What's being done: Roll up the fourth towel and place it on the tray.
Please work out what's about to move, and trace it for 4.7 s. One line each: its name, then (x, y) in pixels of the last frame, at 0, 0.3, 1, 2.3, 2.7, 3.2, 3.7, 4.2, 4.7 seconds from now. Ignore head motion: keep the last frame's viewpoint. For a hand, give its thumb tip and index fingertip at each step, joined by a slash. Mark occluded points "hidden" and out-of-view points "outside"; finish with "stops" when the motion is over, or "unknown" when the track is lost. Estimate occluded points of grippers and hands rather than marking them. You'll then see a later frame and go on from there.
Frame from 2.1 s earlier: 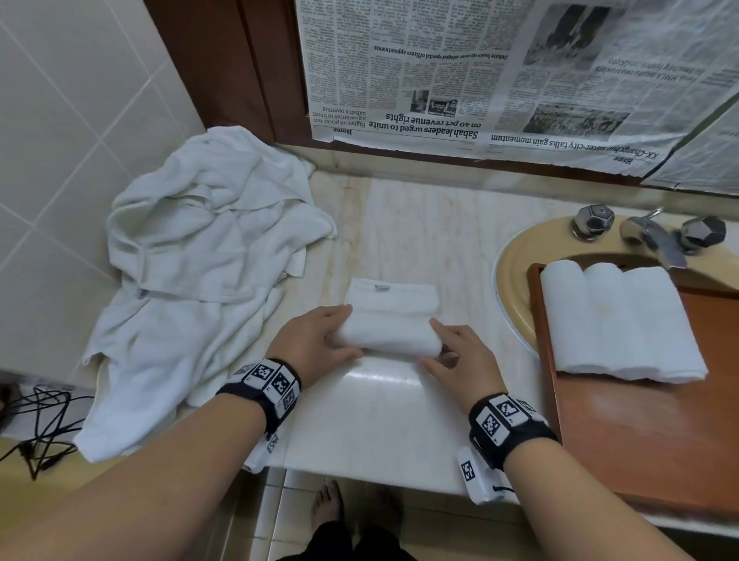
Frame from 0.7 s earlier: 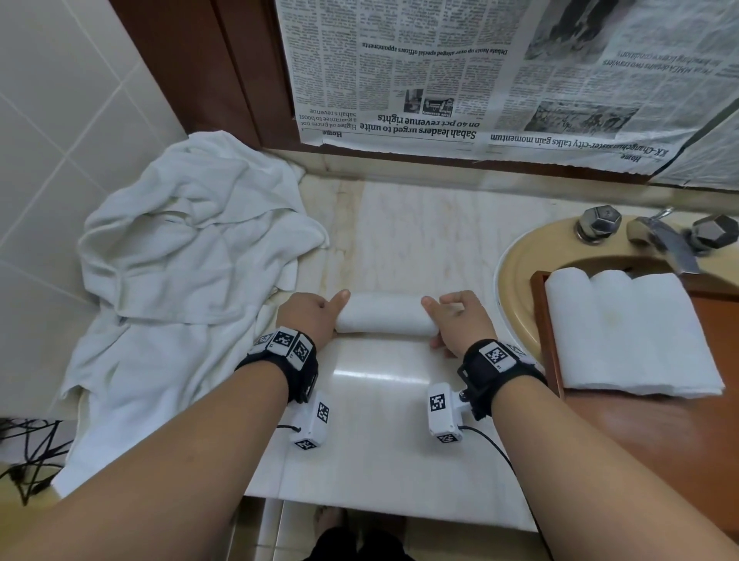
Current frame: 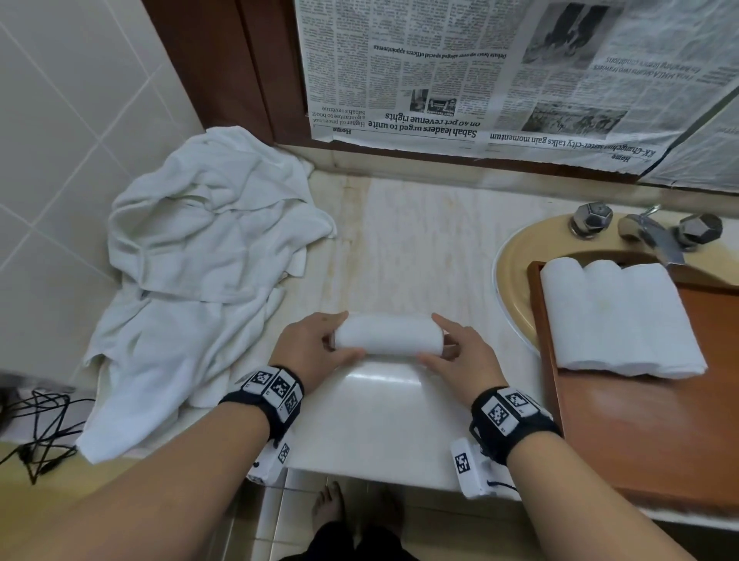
white hand towel: (388, 334) (384, 363) (388, 340) (537, 311) (639, 277) (684, 278) outside outside outside
left hand: (363, 352)/(346, 315) (353, 368)/(341, 343) (357, 316)/(337, 342) (540, 225)/(485, 248) (583, 210)/(541, 241) (652, 200)/(602, 217) outside/(719, 218) outside/(734, 229) outside
right hand: (423, 355)/(432, 315) (420, 378)/(430, 343) (418, 331)/(429, 352) (600, 318)/(560, 344) (710, 324)/(699, 329) (726, 338)/(728, 337) outside outside outside

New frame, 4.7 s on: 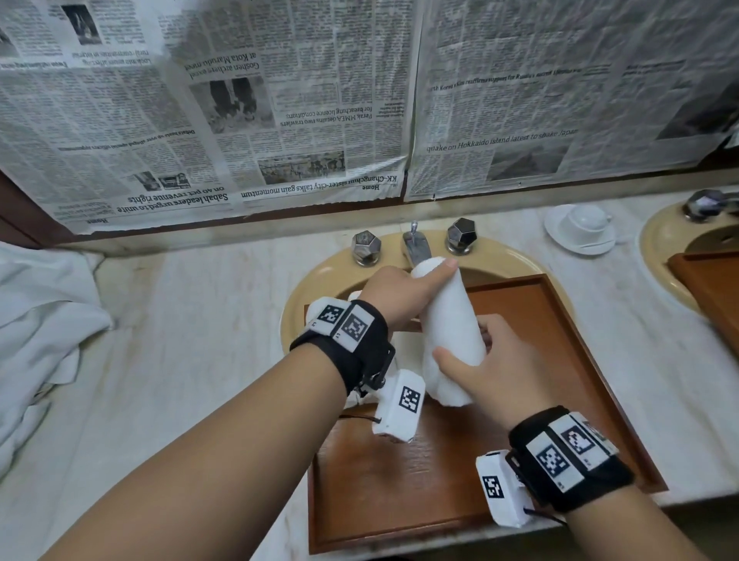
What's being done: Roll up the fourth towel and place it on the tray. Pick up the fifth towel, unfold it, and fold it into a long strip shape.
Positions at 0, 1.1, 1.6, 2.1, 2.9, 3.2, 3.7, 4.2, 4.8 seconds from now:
white hand towel: (450, 331) (468, 316) (462, 333) (456, 334) (455, 344) (455, 345) (448, 335) stops
left hand: (461, 258)/(434, 293) (475, 253)/(442, 272) (473, 275)/(438, 278) (457, 271)/(432, 267) (459, 306)/(457, 298) (459, 304)/(457, 298) (352, 307)/(353, 304) outside outside
right hand: (437, 352)/(465, 329) (475, 337)/(468, 331) (464, 346)/(469, 351) (460, 344)/(459, 362) (463, 361)/(470, 347) (466, 359)/(470, 343) (453, 339)/(475, 310) (40, 351)/(49, 305) outside

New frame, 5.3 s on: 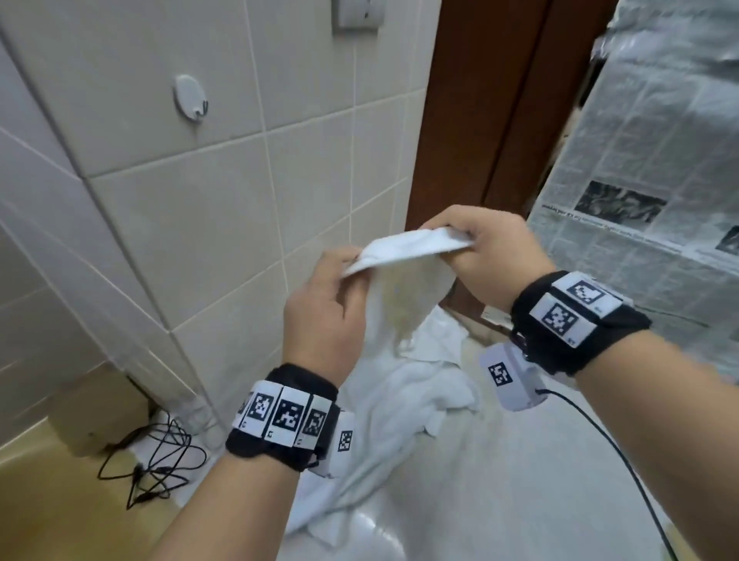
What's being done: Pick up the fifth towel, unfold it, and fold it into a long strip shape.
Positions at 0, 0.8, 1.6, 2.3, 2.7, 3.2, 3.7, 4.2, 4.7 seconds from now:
white hand towel: (402, 295) outside outside outside outside outside (577, 542) (575, 541) (556, 539)
right hand: (446, 245)/(427, 238) outside outside outside outside outside (719, 441)/(718, 441) (667, 471)/(672, 482) (685, 458)/(688, 474)

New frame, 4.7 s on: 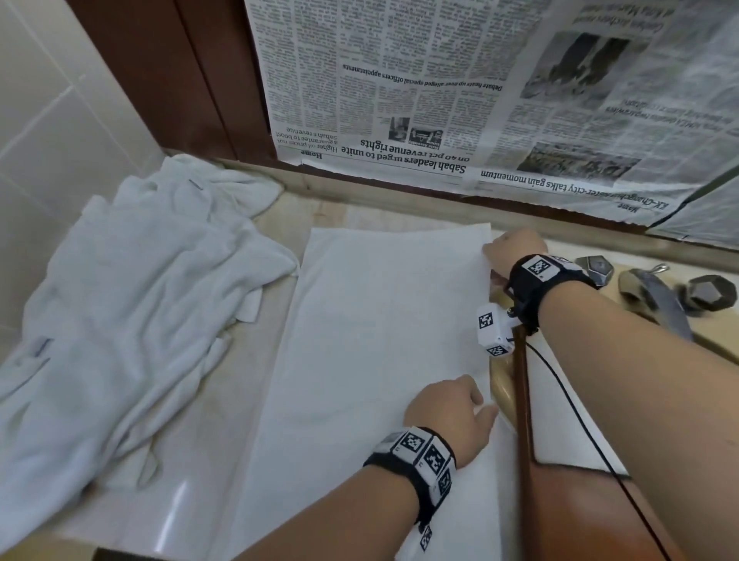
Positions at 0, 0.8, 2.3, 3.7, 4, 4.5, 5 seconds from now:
white hand towel: (381, 370) (345, 359) (319, 406) (343, 378) (334, 383) (326, 387) (326, 388)
left hand: (498, 400)/(477, 398) (376, 379)/(378, 388) outside/(220, 526) (275, 448)/(253, 443) (249, 432)/(243, 462) (213, 444)/(216, 462) (217, 449)/(203, 455)
right hand: (491, 249)/(494, 263) (441, 206)/(435, 220) (364, 287)/(371, 236) (382, 234)/(383, 216) (371, 238)/(380, 232) (369, 225)/(380, 230) (367, 231)/(372, 222)

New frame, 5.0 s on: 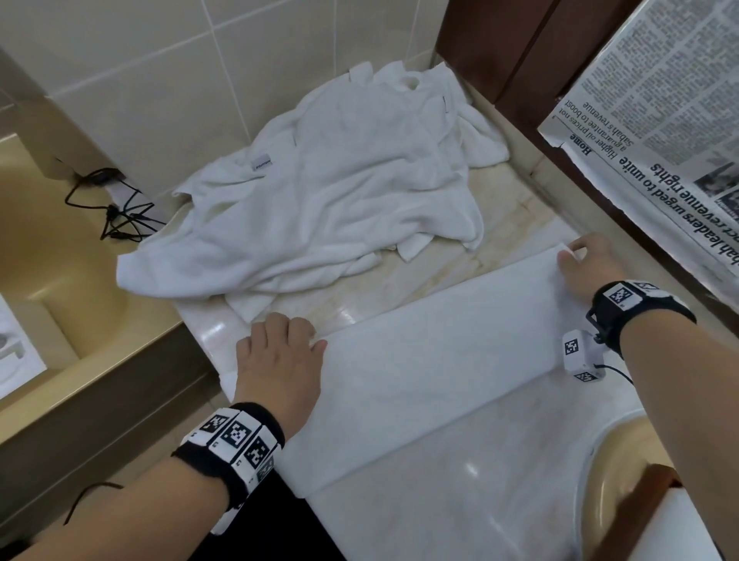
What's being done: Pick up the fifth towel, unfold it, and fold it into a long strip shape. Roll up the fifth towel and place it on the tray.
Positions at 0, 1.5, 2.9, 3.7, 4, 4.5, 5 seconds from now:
white hand towel: (427, 364) (446, 352) (471, 388) (453, 398) (454, 404) stops
left hand: (320, 343)/(305, 338) (394, 465)/(379, 349) (326, 521)/(350, 426) (296, 484)/(321, 477) (297, 483)/(318, 483) (309, 479)/(308, 469) (321, 458)/(311, 440)
right hand: (565, 255)/(574, 250) (486, 327)/(515, 254) outside/(383, 483) (347, 560)/(360, 504) outside/(350, 528) (357, 548)/(353, 546) (370, 553)/(381, 554)

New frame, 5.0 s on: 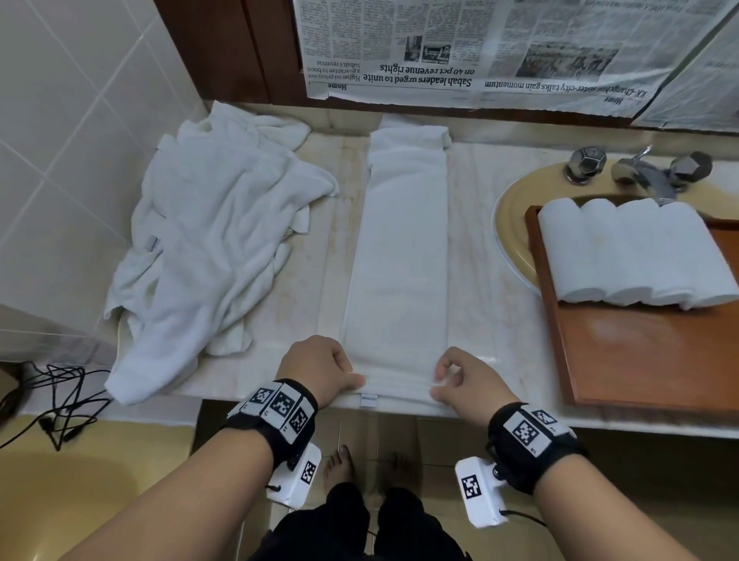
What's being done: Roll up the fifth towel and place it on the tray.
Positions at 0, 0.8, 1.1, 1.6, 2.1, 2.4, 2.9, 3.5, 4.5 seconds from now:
left hand: (361, 375)/(346, 372) (365, 392)/(363, 379) (366, 373)/(360, 374) (370, 358)/(354, 365) (371, 352)/(352, 361) (372, 375)/(357, 367) (363, 365)/(351, 364) (367, 353)/(357, 348) (365, 358)/(358, 352)
right hand: (436, 393)/(440, 383) (434, 411)/(432, 401) (437, 402)/(433, 395) (436, 374)/(436, 375) (439, 376)/(429, 372) (440, 397)/(429, 376) (441, 378)/(427, 366) (439, 361)/(435, 357) (442, 373)/(435, 366)

